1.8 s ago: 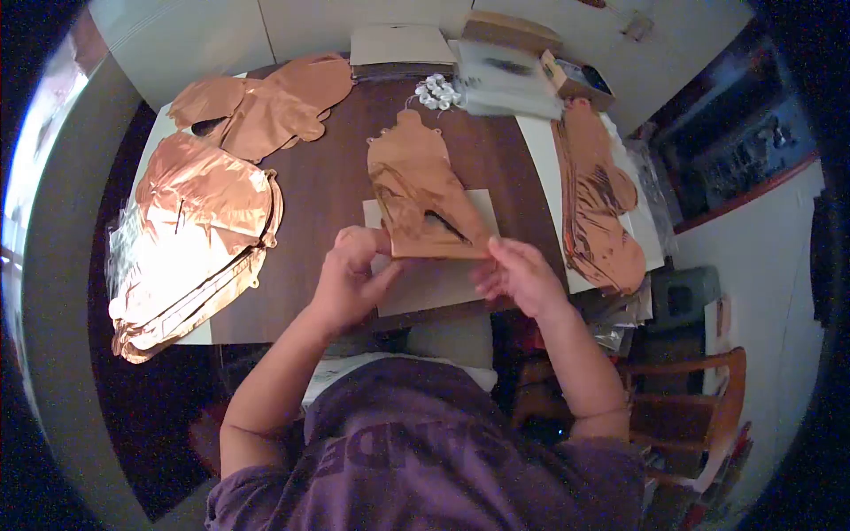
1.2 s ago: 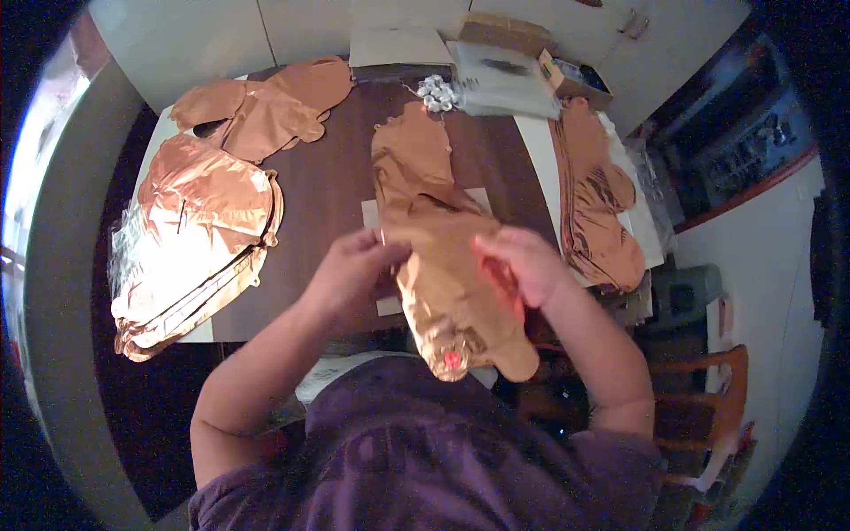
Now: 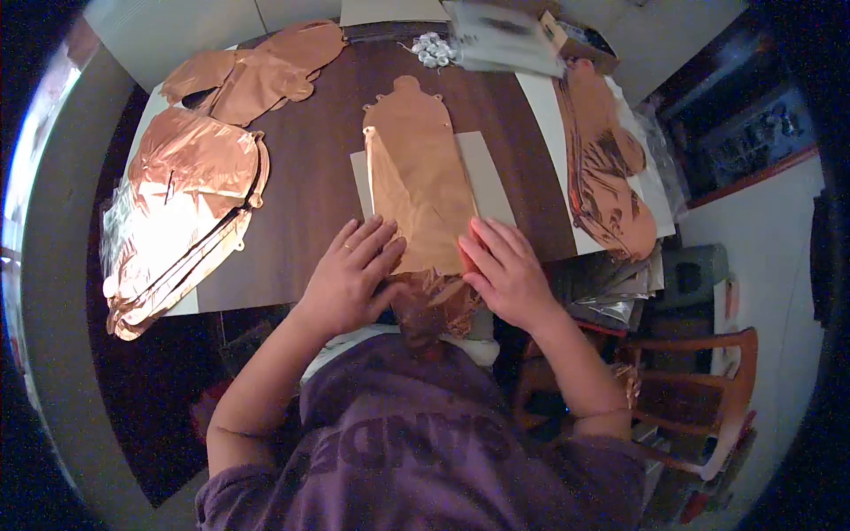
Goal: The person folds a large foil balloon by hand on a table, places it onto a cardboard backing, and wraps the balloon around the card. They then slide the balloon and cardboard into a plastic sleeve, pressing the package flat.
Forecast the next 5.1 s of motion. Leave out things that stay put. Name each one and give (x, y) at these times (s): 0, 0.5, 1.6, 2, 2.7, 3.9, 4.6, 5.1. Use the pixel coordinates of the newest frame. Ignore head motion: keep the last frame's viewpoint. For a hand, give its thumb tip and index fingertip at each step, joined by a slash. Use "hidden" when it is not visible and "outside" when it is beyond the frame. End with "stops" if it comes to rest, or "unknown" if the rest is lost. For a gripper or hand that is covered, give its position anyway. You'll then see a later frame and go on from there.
copper foil balloon: (420, 212) (424, 209) (429, 224) (418, 226) (408, 210) (412, 200) (414, 120) (411, 175)
cardboard backing card: (433, 196) (433, 196) (433, 196) (433, 196) (433, 196) (417, 225) (399, 109) (419, 203)
left hand: (398, 286)/(399, 241) (398, 294)/(400, 241) (363, 279)/(367, 232) (383, 291)/(388, 248) (388, 294)/(390, 262) (374, 301)/(383, 280) (307, 186)/(345, 144) (360, 279)/(378, 252)
right hand: (467, 279)/(466, 240) (485, 288)/(498, 278) (457, 297)/(457, 304) (449, 298)/(450, 300) (462, 278)/(460, 238) (471, 279)/(459, 260) (529, 176)/(526, 139) (447, 286)/(438, 240)

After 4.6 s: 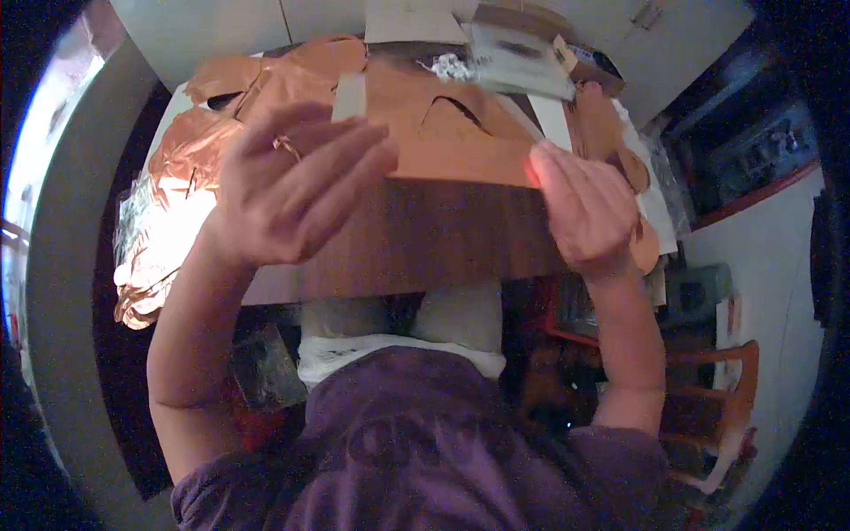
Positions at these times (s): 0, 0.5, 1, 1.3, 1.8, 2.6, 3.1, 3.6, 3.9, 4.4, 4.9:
copper foil balloon: (445, 130) (431, 185) (437, 186) (437, 179) (444, 205) (435, 212) (431, 189) (439, 189) (442, 195) (438, 199) (450, 198)
cardboard backing card: (432, 119) (438, 212) (440, 213) (440, 213) (440, 213) (483, 222) (474, 235) (451, 248) stops
left hand: (347, 181)/(387, 144) (379, 281)/(397, 256) (431, 196)/(451, 158) (428, 144)/(424, 97) (436, 309)/(447, 243) (419, 293)/(441, 259) (423, 267)/(440, 227) (435, 290)/(445, 229) (422, 290)/(425, 229) (394, 312)/(410, 260) (422, 287)/(436, 235)
right hand: (541, 185)/(539, 151) (460, 292)/(454, 247) (411, 308)/(403, 254) (412, 311)/(405, 253) (524, 237)/(531, 241) (516, 241)/(515, 249) (521, 251)/(519, 259) (440, 285)/(458, 224) (453, 295)/(474, 238) (426, 325)/(430, 260) (419, 326)/(432, 262)

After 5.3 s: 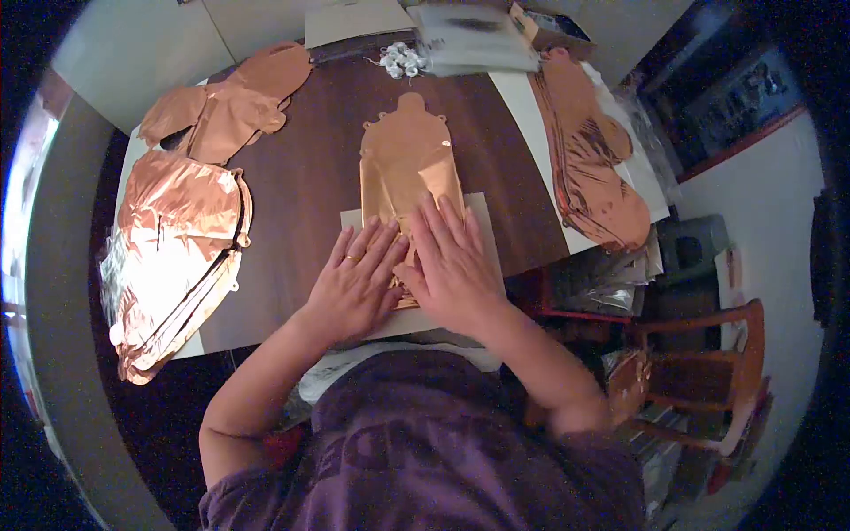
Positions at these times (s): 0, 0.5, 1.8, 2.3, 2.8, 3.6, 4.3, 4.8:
copper foil balloon: (409, 202) (404, 206) (410, 308) (409, 327) (417, 390) (418, 280) (428, 275) (447, 276)
cardboard backing card: (422, 265) (422, 265) (414, 375) (415, 395) (417, 410) (420, 304) (423, 298) (428, 299)
left hand: (396, 291)/(400, 238) (395, 285)/(383, 224) (357, 336)/(319, 259) (354, 371)/(335, 301) (357, 407)/(347, 388) (382, 242)/(374, 225) (382, 240)/(371, 240) (451, 293)/(462, 236)
right hand: (398, 271)/(418, 207) (407, 265)/(424, 204) (477, 378)/(463, 355) (484, 331)/(484, 282) (479, 369)/(480, 344) (458, 227)/(468, 209) (481, 286)/(480, 299) (490, 296)/(499, 300)

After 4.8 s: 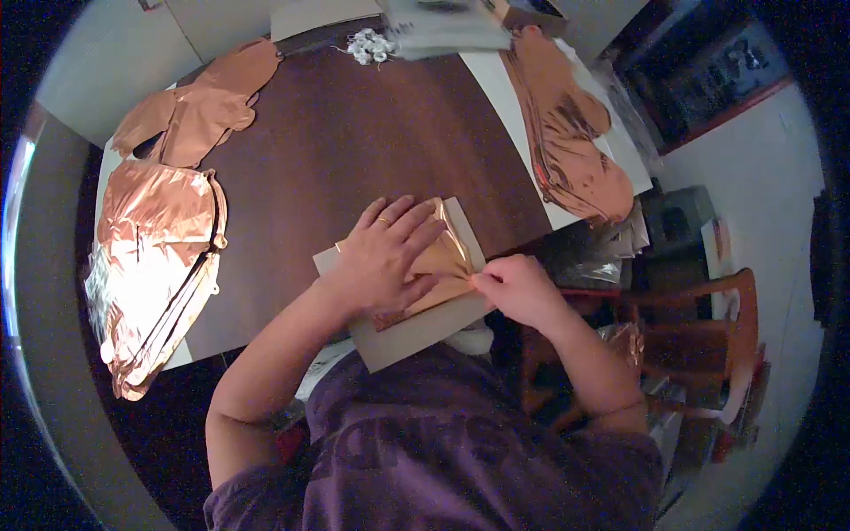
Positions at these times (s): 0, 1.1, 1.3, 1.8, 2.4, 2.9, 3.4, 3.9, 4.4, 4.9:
copper foil balloon: (428, 260) (425, 265) (410, 287) (407, 267) (393, 266) (393, 263) (392, 258) (394, 264) (395, 267) (404, 271)
cardboard backing card: (409, 285) (398, 293) (401, 300) (402, 301) (391, 305) (389, 292) (387, 287) (384, 288) (393, 293) (400, 288)
left hand: (432, 277)/(439, 219) (428, 281)/(436, 221) (428, 264)/(448, 245) (364, 252)/(361, 242) (343, 296)/(340, 282) (352, 299)/(326, 264) (361, 305)/(316, 257) (363, 310)/(313, 258) (345, 292)/(310, 241) (427, 205)/(417, 185)
right hand: (473, 278)/(483, 282) (458, 277)/(473, 261) (458, 280)/(472, 263) (465, 276)/(473, 260) (459, 278)/(468, 264) (456, 277)/(469, 262) (465, 273)/(476, 260) (453, 284)/(450, 277) (452, 285)/(453, 276) (455, 287)/(461, 281)

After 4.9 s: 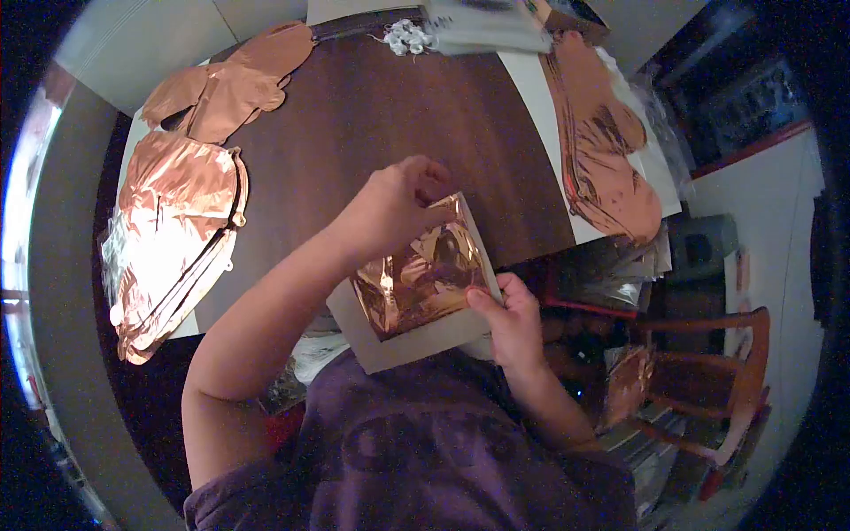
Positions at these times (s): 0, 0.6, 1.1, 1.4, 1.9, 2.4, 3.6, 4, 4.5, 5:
copper foil balloon: (420, 269) (420, 258) (428, 223) (436, 212) (436, 208) (409, 213) (397, 221) (401, 214) stops
cardboard backing card: (413, 287) (415, 274) (410, 247) (412, 233) stops
left hand: (450, 205)/(442, 184) (428, 200)/(425, 190) (421, 180)/(396, 171) (427, 202)/(428, 165) (431, 226)/(424, 170) (398, 236)/(382, 179) (372, 260)/(349, 189) (377, 283)/(398, 247) (383, 278)/(395, 239) (380, 254)/(391, 207)
right hand: (469, 291)/(476, 285) (474, 287)/(482, 275) (474, 251)/(482, 241) (473, 240)/(483, 231) (451, 202)/(468, 158) (426, 211)/(438, 155) stops

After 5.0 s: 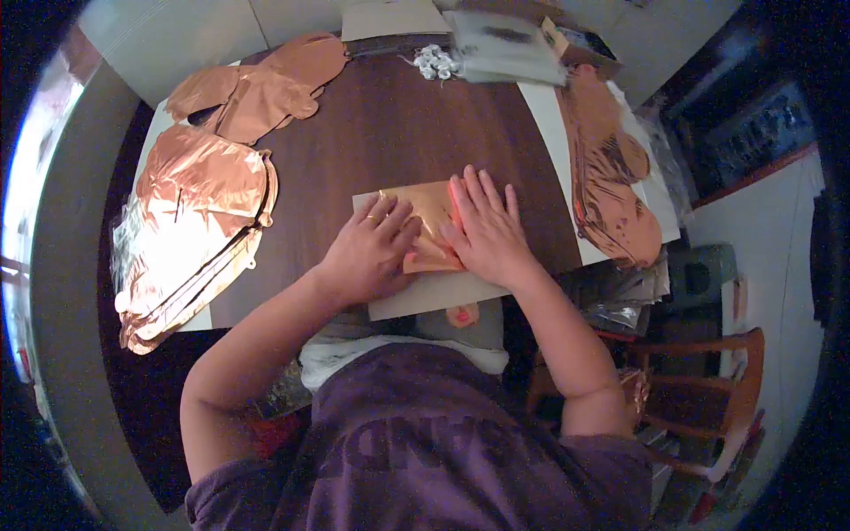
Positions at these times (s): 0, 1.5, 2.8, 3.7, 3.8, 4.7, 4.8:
cardboard backing card: (432, 248) (434, 231) (419, 221) stops
left hand: (406, 264)/(420, 221) (390, 258)/(409, 219) (377, 263)/(385, 228) (365, 226)/(382, 198) (364, 230)/(383, 204) (389, 284)/(402, 225) (402, 292)/(401, 207)
right hand: (447, 223)/(460, 175) (515, 249)/(518, 259) (468, 127)/(471, 124) (474, 310)/(450, 270) (469, 303)/(450, 279) (429, 220)/(431, 175) (424, 217)/(428, 175)

